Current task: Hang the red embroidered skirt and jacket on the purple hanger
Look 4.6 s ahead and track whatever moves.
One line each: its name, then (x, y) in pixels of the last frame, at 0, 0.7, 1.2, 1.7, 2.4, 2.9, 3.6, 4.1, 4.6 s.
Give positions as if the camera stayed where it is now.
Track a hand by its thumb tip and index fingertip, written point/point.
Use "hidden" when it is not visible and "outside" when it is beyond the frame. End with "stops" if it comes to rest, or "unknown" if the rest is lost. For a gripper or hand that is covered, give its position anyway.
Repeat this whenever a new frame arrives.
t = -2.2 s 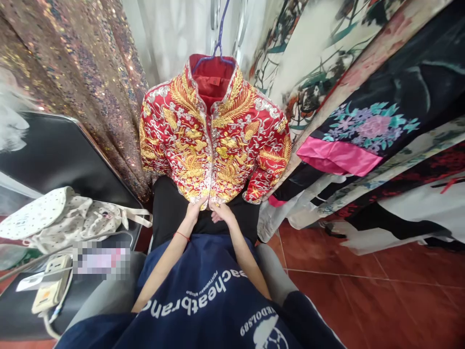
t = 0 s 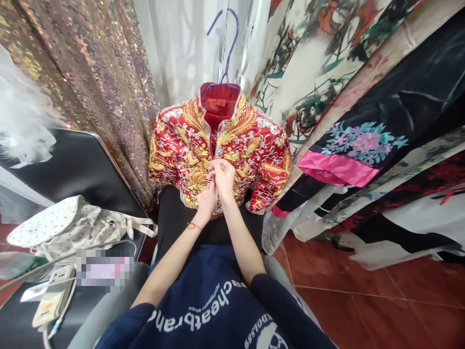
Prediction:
left hand: (217, 189)/(216, 187) (217, 176)/(211, 179) (188, 119)/(174, 105) (165, 107)/(161, 117) (166, 148)/(162, 138) unknown
right hand: (212, 161)/(210, 164) (215, 130)/(209, 137) (216, 129)/(222, 140) (263, 120)/(264, 115) (259, 138)/(266, 134) (271, 148)/(270, 148) (261, 142)/(268, 127) (239, 143)/(241, 133) (212, 131)/(214, 144)

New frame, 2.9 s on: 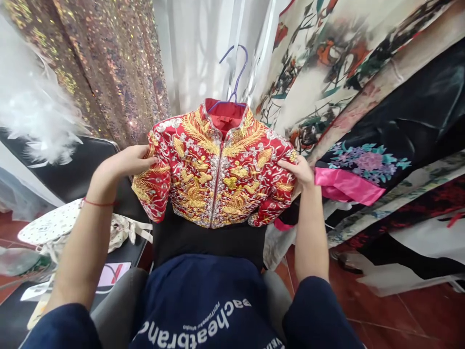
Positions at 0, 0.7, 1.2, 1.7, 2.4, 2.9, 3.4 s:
red embroidered jacket: (219, 171) (218, 171) (219, 172) (217, 168) (219, 152) (223, 155) (223, 152)
purple hanger: (233, 96) (231, 97) (231, 97) (233, 98) (233, 107) stops
right hand: (276, 163)/(275, 162) (266, 155)/(273, 142) (245, 156)/(247, 147) (220, 144)/(221, 155) (220, 141)/(219, 151) (223, 146)/(222, 152) (224, 145)/(222, 151)

